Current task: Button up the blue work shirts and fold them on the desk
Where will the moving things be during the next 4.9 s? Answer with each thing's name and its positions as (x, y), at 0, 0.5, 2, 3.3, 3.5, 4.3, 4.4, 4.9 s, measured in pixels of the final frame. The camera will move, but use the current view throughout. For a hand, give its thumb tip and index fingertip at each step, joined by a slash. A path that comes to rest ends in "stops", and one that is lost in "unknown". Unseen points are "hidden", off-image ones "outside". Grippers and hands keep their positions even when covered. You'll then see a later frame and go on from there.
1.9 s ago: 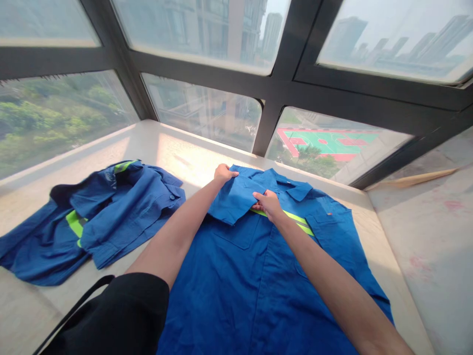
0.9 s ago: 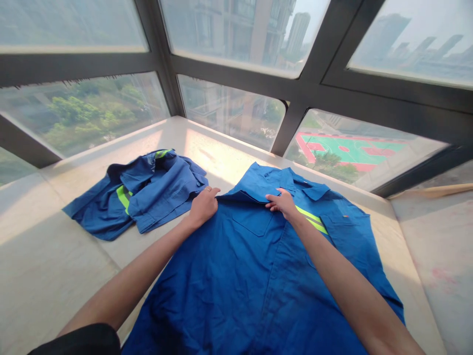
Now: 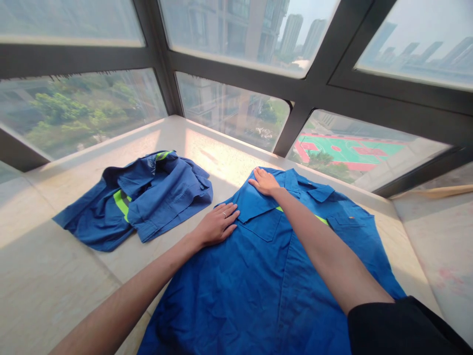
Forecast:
left hand: (235, 227)/(241, 214) (236, 233)/(239, 216) (246, 218)/(242, 199) (248, 211)/(246, 196) (272, 232)/(270, 215) outside outside outside
right hand: (249, 179)/(253, 170) (249, 178)/(256, 168) (246, 180)/(250, 170) (317, 244)/(319, 227) (315, 241)/(322, 226) outside outside outside

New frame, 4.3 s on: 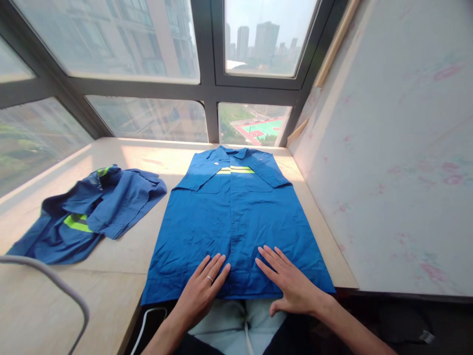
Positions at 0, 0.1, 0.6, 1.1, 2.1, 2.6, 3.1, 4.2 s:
bright blue work shirt with reflective stripes: (234, 217) (234, 217) (235, 215) (235, 213) (230, 213) (230, 226) (232, 240) (231, 218)
left hand: (211, 282)/(233, 267) (210, 284)/(231, 273) (200, 281)/(218, 272) (194, 277)/(204, 272) (119, 252)/(120, 226) (144, 313)/(156, 302) (83, 215)/(95, 204) (195, 179)/(192, 181)
right hand: (271, 307)/(255, 260) (275, 299)/(255, 264) (293, 267)/(277, 265) (307, 265)/(294, 264) (333, 202)/(319, 204) (322, 202)/(313, 209) (336, 181)/(328, 185) (261, 176)/(262, 180)

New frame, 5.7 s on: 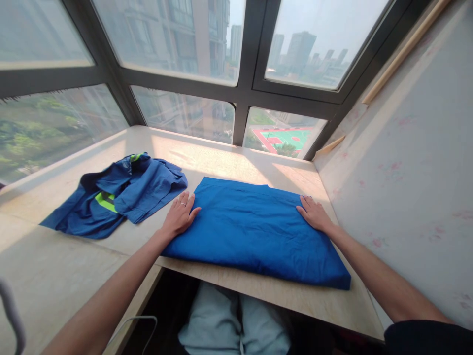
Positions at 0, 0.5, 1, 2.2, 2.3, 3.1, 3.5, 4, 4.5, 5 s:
bright blue work shirt with reflective stripes: (251, 229) (251, 229) (251, 229) (252, 238) (252, 238) (255, 236) (246, 220) (260, 228) (265, 231) (266, 231)
left hand: (199, 208)/(195, 195) (237, 240)/(235, 221) (200, 234)/(195, 221) (187, 225)/(190, 224) (193, 224)/(198, 223) (204, 246)/(200, 224) (269, 254)/(293, 232) (304, 269)/(313, 256) (286, 290)/(301, 278) (238, 265)/(240, 244)
right hand: (298, 207)/(300, 197) (251, 247)/(250, 227) (286, 256)/(283, 237) (197, 198)/(201, 198) (196, 192)/(202, 195) (222, 173)/(227, 170) (241, 164)/(245, 161) (271, 193)/(273, 190) (275, 197)/(274, 194) (278, 213)/(283, 213)

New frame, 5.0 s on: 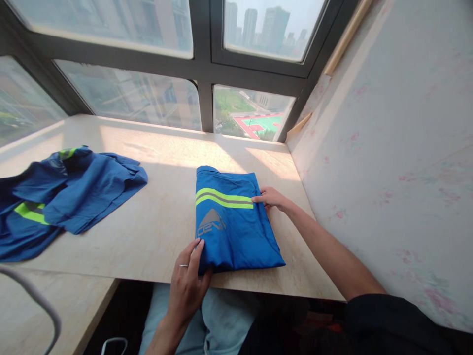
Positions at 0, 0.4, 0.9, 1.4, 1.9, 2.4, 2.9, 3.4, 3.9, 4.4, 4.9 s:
bright blue work shirt with reflective stripes: (233, 221) (229, 222) (231, 222) (226, 223) (226, 223) (226, 223) (226, 223) (226, 223) (227, 231) (272, 223) (284, 222)
left hand: (204, 261)/(203, 240) (183, 267)/(197, 248) (190, 276)/(203, 250) (225, 235)/(219, 212) (225, 237)/(218, 215) (229, 243)/(217, 213) (229, 245)/(218, 214) (225, 241)/(217, 215) (213, 244)/(203, 222) (260, 237)/(248, 216) (270, 235)/(260, 214)
right hand: (248, 200)/(254, 199) (253, 201)/(262, 201) (256, 197)/(261, 188) (197, 185)/(198, 170) (197, 186)/(197, 173) (219, 203)/(220, 185) (239, 223)/(238, 204) (231, 254)/(230, 229) (240, 260)/(236, 237) (286, 244)/(279, 229) (297, 237)/(289, 227)

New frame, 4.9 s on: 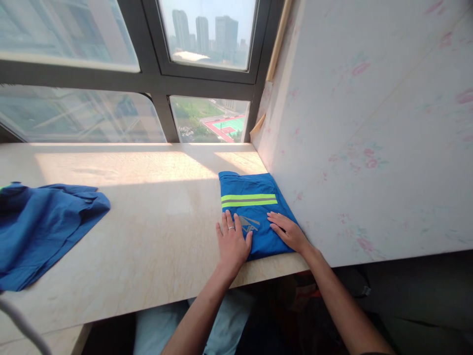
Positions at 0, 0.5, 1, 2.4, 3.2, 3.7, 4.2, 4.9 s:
darker blue work shirt with reflective stripes: (37, 227) (37, 227) (37, 227) (125, 237) (135, 256) (146, 268) (128, 311) (139, 300)
left hand: (249, 230)/(236, 214) (228, 234)/(224, 219) (113, 270)/(122, 257) (94, 269)/(87, 263) (178, 202)/(145, 204) (126, 216)/(129, 219) unknown
right hand: (272, 226)/(264, 218) (265, 228)/(261, 221) (143, 243)/(136, 237) (184, 236)/(184, 234) (142, 339)/(107, 337) (183, 237)/(178, 237) (162, 215)/(153, 200) (175, 213)/(176, 212)

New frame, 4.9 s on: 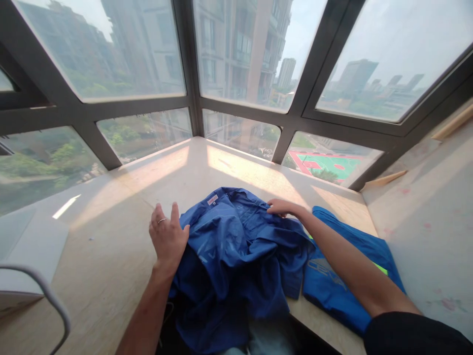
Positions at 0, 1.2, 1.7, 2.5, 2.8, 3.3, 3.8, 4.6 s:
darker blue work shirt with reflective stripes: (233, 256) (223, 240) (256, 184) (260, 197) (258, 211) (250, 223) (249, 223) (242, 187)
left hand: (189, 222)/(177, 204) (160, 158)/(157, 154) (179, 38)/(163, 41) (256, 106)/(257, 104) (275, 149)/(268, 139) (226, 195)/(220, 191) (227, 190)/(221, 188) (191, 110)/(186, 115)
right hand: (270, 215)/(269, 215) (275, 200)/(280, 200) (401, 77)/(415, 78) (363, 107)/(354, 108) (295, 152)/(301, 145) (307, 210)/(309, 203) (308, 205)/(312, 205) (348, 139)/(350, 144)

